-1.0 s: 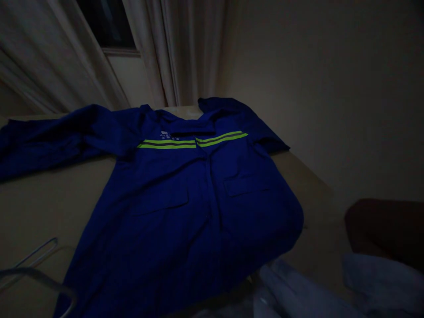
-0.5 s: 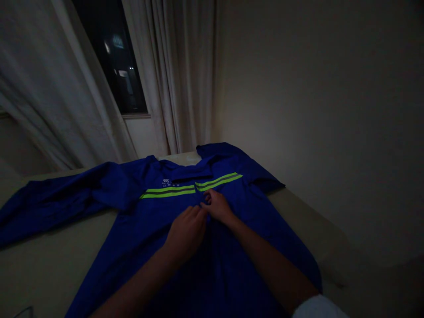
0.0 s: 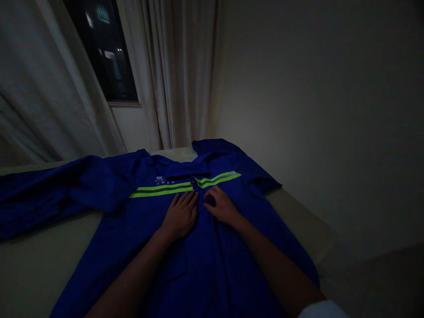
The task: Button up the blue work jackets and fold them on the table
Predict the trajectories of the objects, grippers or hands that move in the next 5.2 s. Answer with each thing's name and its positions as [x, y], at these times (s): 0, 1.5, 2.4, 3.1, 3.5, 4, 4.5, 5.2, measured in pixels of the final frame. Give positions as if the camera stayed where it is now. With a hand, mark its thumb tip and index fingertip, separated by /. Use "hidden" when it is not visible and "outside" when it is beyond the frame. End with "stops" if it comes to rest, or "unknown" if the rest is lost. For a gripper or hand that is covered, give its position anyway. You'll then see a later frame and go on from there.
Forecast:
left hand: [195, 207]/[199, 194] [193, 236]/[200, 238] [194, 239]/[199, 239] [198, 242]/[200, 241] [197, 239]/[199, 242] [196, 244]/[201, 243] [197, 245]/[199, 245] [198, 238]/[200, 239]
right hand: [204, 209]/[204, 204] [210, 232]/[210, 232] [207, 235]/[204, 240] [207, 243]/[204, 241] [207, 244]/[205, 243] [209, 245]/[207, 242] [208, 246]/[205, 242] [207, 248]/[210, 249]

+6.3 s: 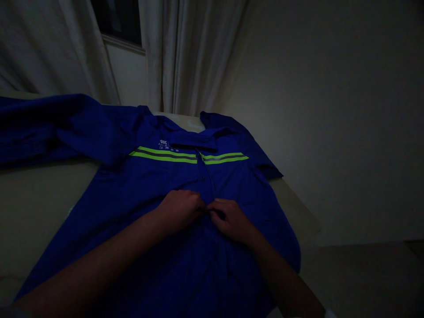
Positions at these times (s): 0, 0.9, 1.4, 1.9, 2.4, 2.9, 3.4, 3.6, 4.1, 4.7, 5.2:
left hand: [201, 210]/[200, 215] [199, 209]/[199, 213] [198, 208]/[198, 213] [198, 211]/[203, 210] [199, 216]/[199, 222] [196, 223]/[196, 227] [198, 220]/[202, 219] [201, 218]/[203, 219] [206, 218]/[203, 218] [200, 218]/[199, 219] [205, 213]/[201, 211]
right hand: [212, 214]/[204, 216] [214, 213]/[207, 216] [213, 213]/[205, 215] [212, 211]/[208, 212] [210, 211]/[206, 210] [206, 211]/[204, 209] [207, 207]/[206, 208] stops

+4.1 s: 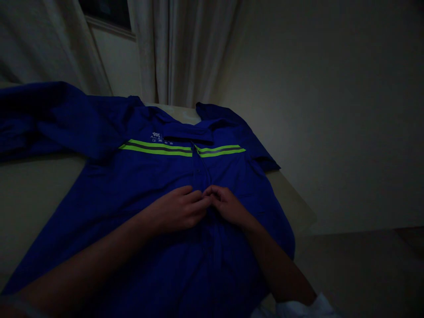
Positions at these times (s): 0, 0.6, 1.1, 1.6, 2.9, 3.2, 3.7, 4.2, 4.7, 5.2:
blue work jacket with neon stripes: [199, 200] [200, 197] [200, 197] [199, 194] [205, 223] [206, 222] [206, 224] [208, 223] [210, 218] [213, 219]
left hand: [200, 210]/[198, 211] [195, 211]/[194, 212] [200, 206]/[196, 204] [196, 200]/[193, 197] [201, 243]/[203, 237] [200, 243]/[202, 237] [200, 243]/[203, 237] [199, 241]/[203, 236] [209, 232]/[211, 221] [209, 233]/[211, 226]
right hand: [205, 198]/[203, 200] [204, 198]/[203, 200] [202, 199]/[200, 200] [205, 202]/[197, 200] [211, 231]/[207, 232] [211, 234]/[207, 234] [211, 234]/[207, 233] [211, 235]/[208, 237] [219, 236]/[218, 234] [218, 241]/[216, 239]

